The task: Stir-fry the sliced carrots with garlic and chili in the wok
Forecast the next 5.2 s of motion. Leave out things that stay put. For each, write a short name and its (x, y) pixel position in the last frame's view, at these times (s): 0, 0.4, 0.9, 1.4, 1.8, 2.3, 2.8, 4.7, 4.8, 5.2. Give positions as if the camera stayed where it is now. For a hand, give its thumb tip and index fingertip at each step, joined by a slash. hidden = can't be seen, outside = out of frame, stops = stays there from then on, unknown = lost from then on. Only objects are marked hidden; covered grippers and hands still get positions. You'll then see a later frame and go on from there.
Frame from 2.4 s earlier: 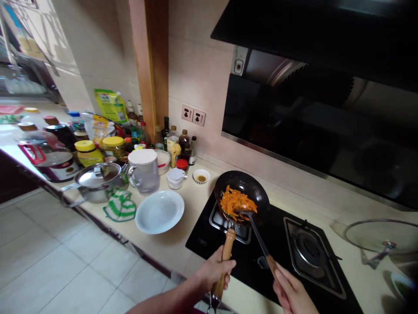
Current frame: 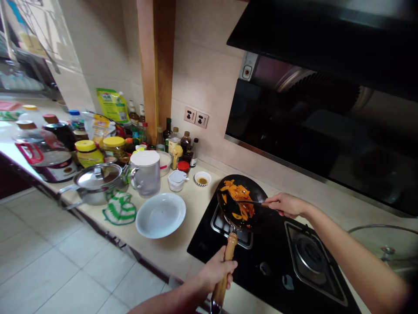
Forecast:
metal spatula with wooden handle: (251, 202) (275, 220) (274, 199) (265, 203) (257, 206) (248, 203) (278, 247) (256, 221) (255, 220) (272, 212)
right hand: (268, 207)/(262, 205) (299, 218)/(290, 220) (302, 203)/(287, 203) unknown

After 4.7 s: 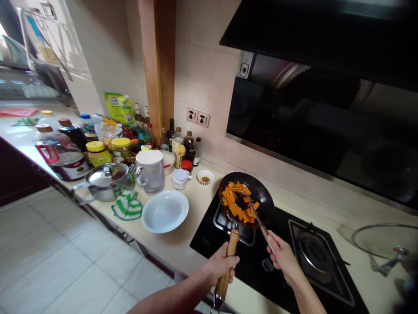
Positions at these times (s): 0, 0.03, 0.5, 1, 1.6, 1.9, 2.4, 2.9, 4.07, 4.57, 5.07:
metal spatula with wooden handle: (257, 218) (257, 217) (272, 209) (261, 205) (255, 200) (276, 220) (269, 201) (264, 201) (258, 215) (261, 221) (267, 220)
left hand: (242, 258)/(235, 249) (242, 258)/(234, 249) (238, 256)/(232, 250) (238, 256)/(232, 250) (240, 256)/(233, 251) (241, 256)/(233, 251) (241, 257)/(234, 252) (241, 257)/(234, 252) (238, 247)/(231, 239) (247, 215)/(271, 230) unknown
right hand: (266, 236)/(268, 231) (266, 236)/(268, 231) (308, 219)/(289, 213) (282, 202)/(273, 203) (272, 206)/(267, 202) (298, 220)/(293, 223) (304, 208)/(286, 205) (292, 205)/(282, 207) (270, 230)/(264, 235) (279, 250)/(273, 247) (282, 254)/(276, 249)

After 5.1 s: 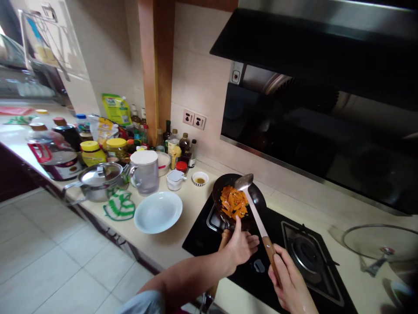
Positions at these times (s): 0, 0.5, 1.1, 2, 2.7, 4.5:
metal spatula with wooden handle: (257, 218) (253, 219) (269, 210) (249, 194) (247, 204) (248, 221)
right hand: (270, 250)/(266, 246) (269, 253)/(265, 248) (299, 212)/(293, 215) (275, 201)/(264, 200) (266, 203)/(263, 207) (259, 238)/(257, 236)

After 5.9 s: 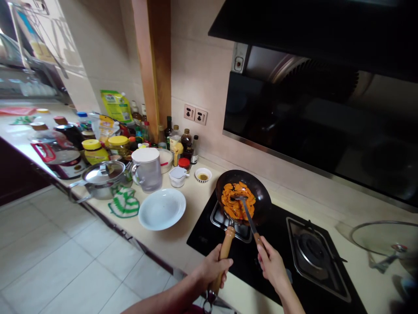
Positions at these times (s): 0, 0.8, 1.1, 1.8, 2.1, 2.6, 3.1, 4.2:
metal spatula with wooden handle: (250, 219) (254, 221) (252, 223) (252, 224) (256, 222) (259, 226) (260, 227) (254, 223)
left hand: (235, 258)/(227, 254) (229, 258)/(224, 259) (225, 258)/(223, 259) (226, 260)/(224, 263) (226, 257)/(225, 261) (227, 255)/(226, 258) (223, 254)/(225, 256) (222, 253)/(226, 257)
right hand: (258, 246)/(262, 239) (258, 243)/(263, 237) (259, 249)/(263, 243) (261, 253)/(262, 245) (267, 252)/(262, 245) (271, 265)/(261, 257) (270, 262)/(260, 254) (266, 252)/(259, 248)

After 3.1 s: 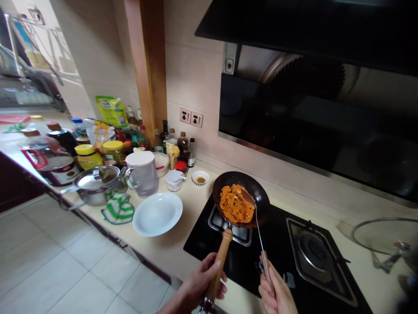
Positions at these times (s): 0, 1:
right hand: (269, 263)/(259, 256) (264, 253)/(258, 249)

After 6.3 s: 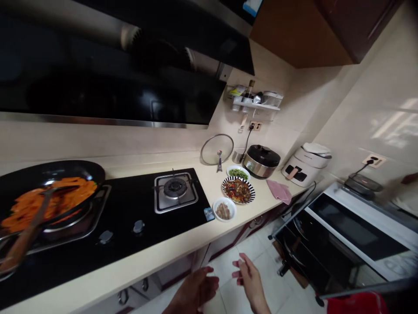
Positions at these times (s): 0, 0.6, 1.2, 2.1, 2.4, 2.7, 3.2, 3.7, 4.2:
black-and-white striped bowl of food: (238, 190) (238, 186) (233, 183) (223, 177) stops
small white bowl of meat: (224, 210) (224, 211) (227, 216) (237, 202) (238, 207) (240, 212) (243, 215) (244, 217) (238, 206)
clear plastic wrap: (224, 208) (224, 210) (227, 215) (237, 201) (237, 203) (239, 208) (241, 213) (241, 211) (240, 196)
left hand: (207, 266)/(211, 271) (223, 216)/(217, 215) (222, 219)/(218, 218) (232, 206)/(229, 205) (224, 198)/(224, 204) (231, 201)/(226, 206) (237, 198)/(234, 204) (235, 192)/(233, 199) (240, 200)/(237, 207)
right hand: (240, 257)/(238, 253) (246, 200)/(249, 201) unknown

